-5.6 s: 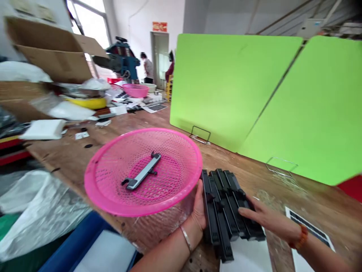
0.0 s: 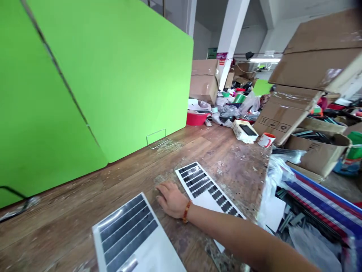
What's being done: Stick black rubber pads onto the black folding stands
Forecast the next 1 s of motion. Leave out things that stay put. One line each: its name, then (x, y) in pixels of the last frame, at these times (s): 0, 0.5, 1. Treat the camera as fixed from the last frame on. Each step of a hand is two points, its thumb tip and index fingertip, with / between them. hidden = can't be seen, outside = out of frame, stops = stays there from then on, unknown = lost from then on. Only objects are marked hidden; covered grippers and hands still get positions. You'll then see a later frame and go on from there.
right hand: (158, 200)/(155, 190) (193, 206)/(188, 188) (247, 182)/(245, 177)

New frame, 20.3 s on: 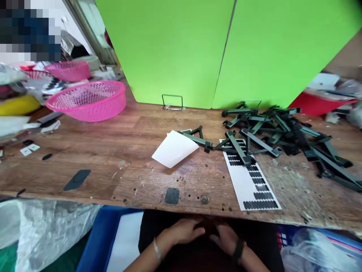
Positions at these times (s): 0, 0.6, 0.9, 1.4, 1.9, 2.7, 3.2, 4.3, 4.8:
white sheet of straight black rubber strips: (176, 147) (178, 147) (187, 167) (191, 166) (194, 167) (179, 165) (202, 138) (201, 122) (207, 119)
black and grey folding stand: (195, 139) (195, 139) (195, 139) (189, 137) (189, 140) (193, 140) (201, 134) (198, 125) (198, 125)
black and grey folding stand: (238, 148) (238, 148) (238, 148) (238, 148) (238, 148) (238, 148) (238, 148) (236, 144) (215, 154)
right hand: (209, 235)/(207, 228) (210, 208)/(208, 208) (220, 171)/(220, 177) (200, 145)/(200, 139) (201, 146)/(200, 142) (200, 148)/(202, 140) (208, 144)/(212, 137) (242, 153)/(241, 150) (221, 170)/(219, 161)

